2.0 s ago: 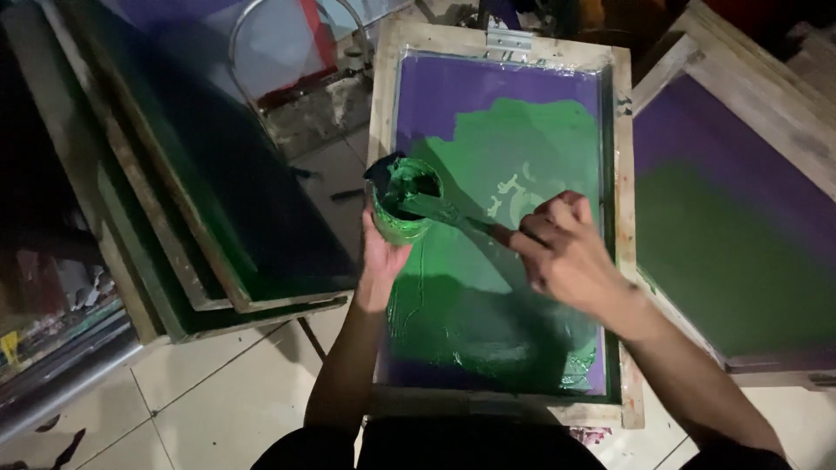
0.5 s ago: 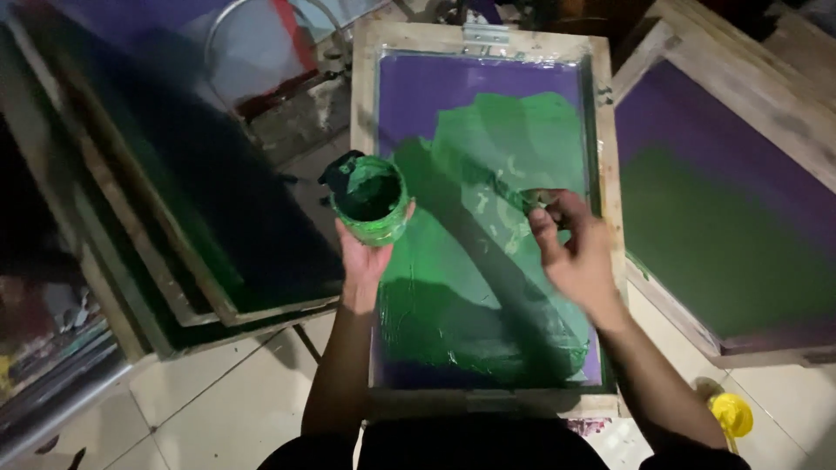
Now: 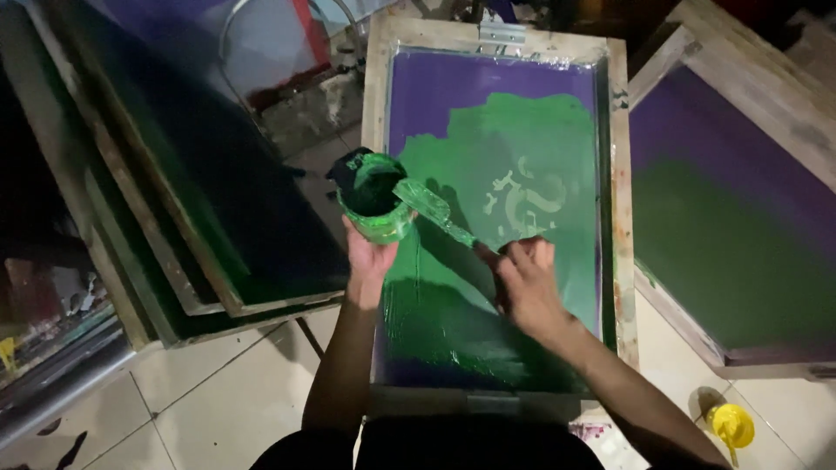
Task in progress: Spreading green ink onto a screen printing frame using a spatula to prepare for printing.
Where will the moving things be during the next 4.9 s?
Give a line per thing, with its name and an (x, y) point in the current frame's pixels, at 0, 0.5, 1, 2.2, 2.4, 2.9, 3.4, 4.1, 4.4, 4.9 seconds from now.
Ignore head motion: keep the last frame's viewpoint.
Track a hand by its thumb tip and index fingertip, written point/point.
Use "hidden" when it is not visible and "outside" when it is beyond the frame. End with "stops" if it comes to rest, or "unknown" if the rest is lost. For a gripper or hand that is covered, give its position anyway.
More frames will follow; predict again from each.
green ink jar: (376, 197) (348, 196) (350, 196) (353, 197) (349, 195) (350, 195) (356, 196) (358, 195) (363, 195) (374, 195)
ink-covered spatula: (453, 230) (504, 192) (476, 205) (453, 214) (448, 234) (450, 228) (446, 242) (441, 272) (442, 296) (500, 236)
left hand: (335, 204)/(363, 178) (311, 202)/(338, 175) (317, 201)/(345, 177) (319, 198)/(348, 178) (318, 197)/(347, 178) (317, 199)/(350, 179) (322, 198)/(352, 179) (322, 200)/(353, 179) (325, 200)/(355, 174) (335, 194)/(369, 171)
right hand: (486, 288)/(498, 270) (528, 227)/(534, 207) (508, 255)/(511, 237) (487, 238)/(494, 233) (482, 250)/(488, 252) (485, 248)/(497, 253) (476, 256)/(488, 264) (480, 286)/(495, 291) (476, 308)/(496, 313) (557, 253)/(538, 246)

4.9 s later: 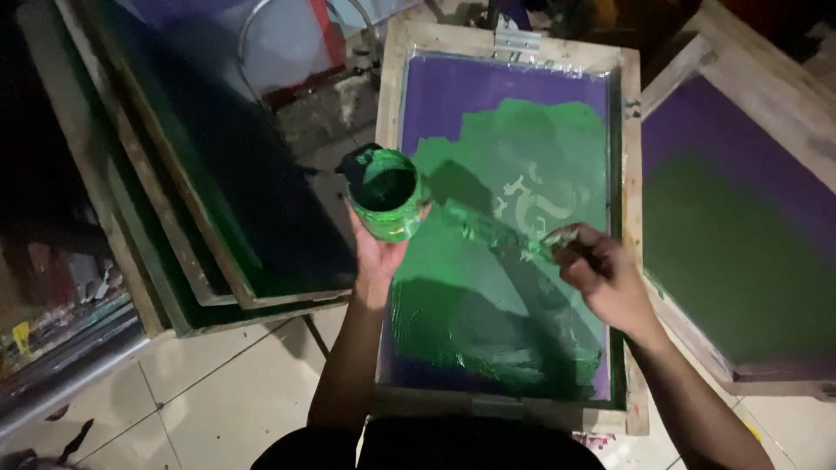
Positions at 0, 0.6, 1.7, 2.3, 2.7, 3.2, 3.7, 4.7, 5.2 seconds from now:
green ink jar: (385, 195) (419, 202) (418, 206) (422, 214) (439, 224) (433, 222) (424, 213) (441, 219) (437, 219)
ink-covered spatula: (509, 239) (462, 216) (478, 223) (516, 219) (494, 217) (495, 230) (489, 224) (526, 223) (561, 192)
left hand: (347, 192)/(381, 171) (381, 198)/(404, 181) (376, 212)/(393, 186) (368, 203)/(394, 188) (389, 207)/(397, 199) (384, 206)/(412, 195) (388, 212)/(414, 197) (397, 211)/(432, 196) (395, 210)/(426, 194)
right hand: (567, 258)/(547, 250) (522, 238)/(501, 242) (520, 245)/(523, 217) (577, 238)/(568, 231) (555, 243)/(528, 233) (541, 230)/(524, 232) (546, 259)/(550, 263) (586, 259)/(577, 238) (629, 218)/(630, 206)

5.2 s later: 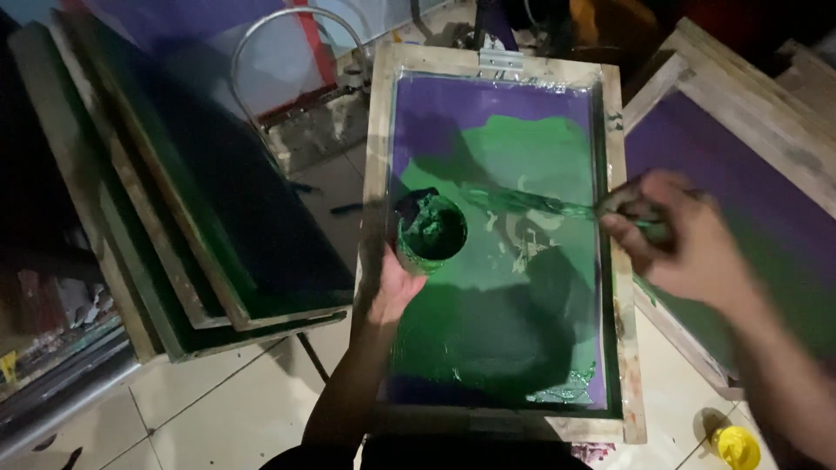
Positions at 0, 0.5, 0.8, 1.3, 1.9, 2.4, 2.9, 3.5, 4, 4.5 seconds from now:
green ink jar: (430, 232) (381, 214) (339, 231) (315, 240) (348, 213) (385, 158) (360, 171) (379, 202) (359, 201) (376, 207)
ink-covered spatula: (549, 205) (544, 252) (619, 262) (664, 267) (656, 250) (655, 276) (651, 294) (597, 388) (601, 384) (589, 379)
wooden printing screen with dragon design: (498, 238) (498, 238) (498, 238) (488, 236) (477, 230) (483, 243) (481, 250) stops
left hand: (388, 225)/(418, 208) (352, 218)/(382, 201) (324, 239)/(354, 217) (304, 258)/(333, 219) (330, 211)/(365, 191) (352, 175)/(384, 156) (337, 185)/(371, 166) (353, 214)/(385, 185) (335, 222)/(365, 184) (353, 224)/(381, 189)
right hand: (615, 229)/(616, 217) (594, 264)/(583, 256) (642, 295)/(650, 293) (650, 304)/(636, 308) (633, 282)/(653, 287) (634, 309)/(637, 302) (647, 338)/(644, 341) (644, 413)/(632, 391) (650, 412)/(635, 388) (624, 400)/(616, 384)

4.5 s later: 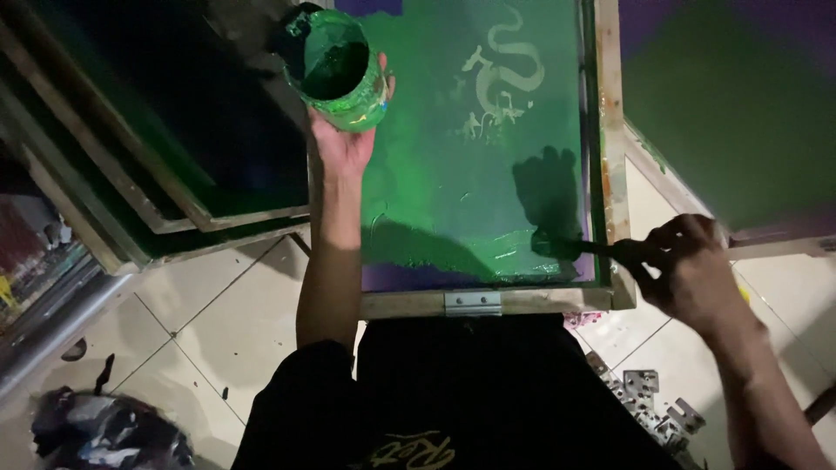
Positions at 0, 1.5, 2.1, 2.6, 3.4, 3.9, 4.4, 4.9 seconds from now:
green ink jar: (338, 70) (340, 72) (333, 82) (301, 87) (312, 102) (350, 120) (339, 113) (354, 106)
ink-covered spatula: (588, 247) (501, 265) (485, 265) (483, 267) (508, 243) (404, 106) (489, 111) (431, 113)
left hand: (311, 94)/(343, 48) (302, 87)/(344, 54) (298, 89)/(342, 65) (273, 101)/(314, 73) (279, 111)/(317, 85) (301, 117)/(334, 89) (298, 112)/(327, 82) (313, 100)/(336, 75)
right hand: (623, 264)/(616, 248) (526, 294)/(548, 288) (530, 286)/(545, 290) (511, 289)/(522, 285) (516, 245)/(525, 224) (499, 152)/(490, 142) (590, 116)/(529, 117) (483, 144)/(482, 145)

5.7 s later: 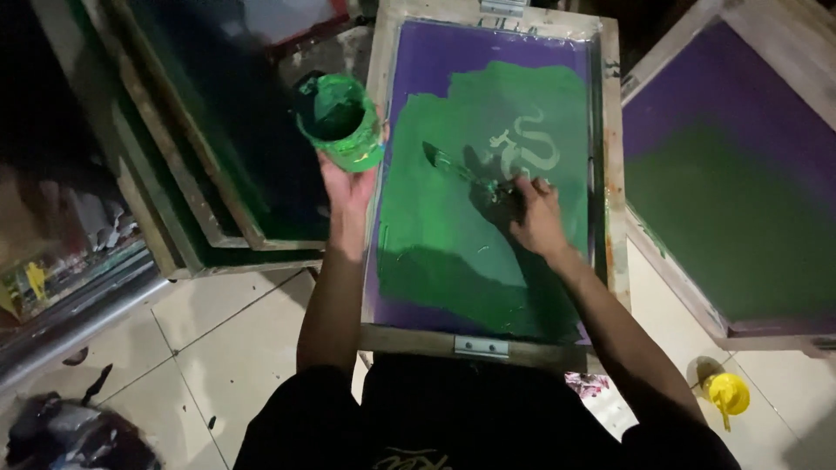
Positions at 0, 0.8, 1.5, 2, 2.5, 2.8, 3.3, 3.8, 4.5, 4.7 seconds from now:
green ink jar: (342, 121) (356, 123) (358, 125) (358, 130) (355, 132) (354, 129) (356, 133) (388, 132) (410, 140) (417, 146)
ink-covered spatula: (468, 174) (426, 184) (416, 229) (418, 243) (422, 247) (419, 251) (431, 265) (489, 172) (449, 150) (462, 156)
left hand: (320, 126)/(341, 105) (323, 124)/(344, 105) (330, 126)/(351, 113) (336, 128)/(364, 113) (332, 131)/(359, 114) (331, 130)/(362, 114) (329, 132)/(359, 114) (355, 131)/(387, 117) (375, 136)/(404, 125) (377, 133)/(404, 120)
right hand: (511, 224)/(519, 179) (451, 198)/(459, 201) (448, 232)/(460, 238) (447, 241)/(471, 251) (458, 234)/(450, 239) (450, 238)/(462, 243) (461, 259)/(465, 262) (549, 175)/(547, 187) (506, 181)/(494, 180) (520, 178)/(511, 187)

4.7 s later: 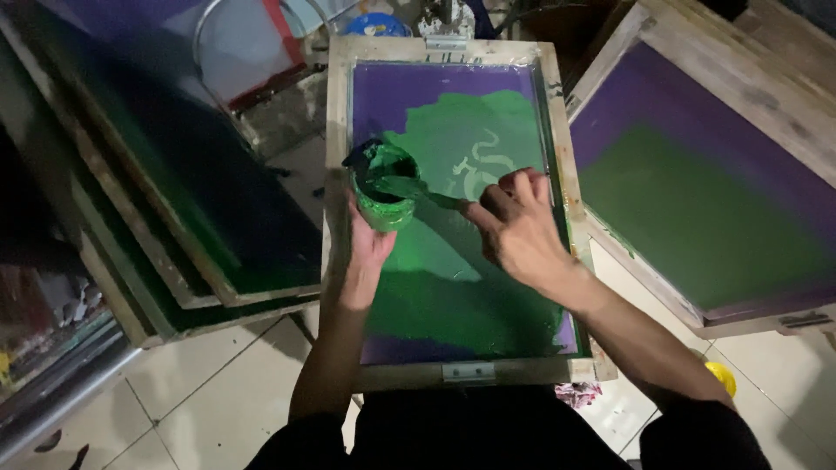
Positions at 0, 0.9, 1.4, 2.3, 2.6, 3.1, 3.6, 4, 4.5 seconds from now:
green ink jar: (385, 185) (390, 185) (371, 180) (406, 200) (407, 195) (389, 192) (395, 194) (404, 195) (395, 195)
ink-covered spatula: (427, 196) (438, 180) (473, 207) (449, 190) (452, 194) (441, 190) (444, 200) (483, 194) (450, 175)
left hand: (345, 178)/(370, 162) (345, 187)/(364, 169) (337, 188)/(352, 166) (354, 180)/(378, 174) (352, 181)/(380, 168) (353, 185)/(379, 169) (355, 186)/(378, 168) stops
right hand: (484, 210)/(477, 220) (487, 198)/(478, 195) (514, 225)/(518, 226) (478, 208)/(497, 217) (488, 204)/(485, 204) (491, 206)/(481, 209) (500, 217)/(498, 217) (558, 212)/(542, 198) (496, 187)/(487, 193)

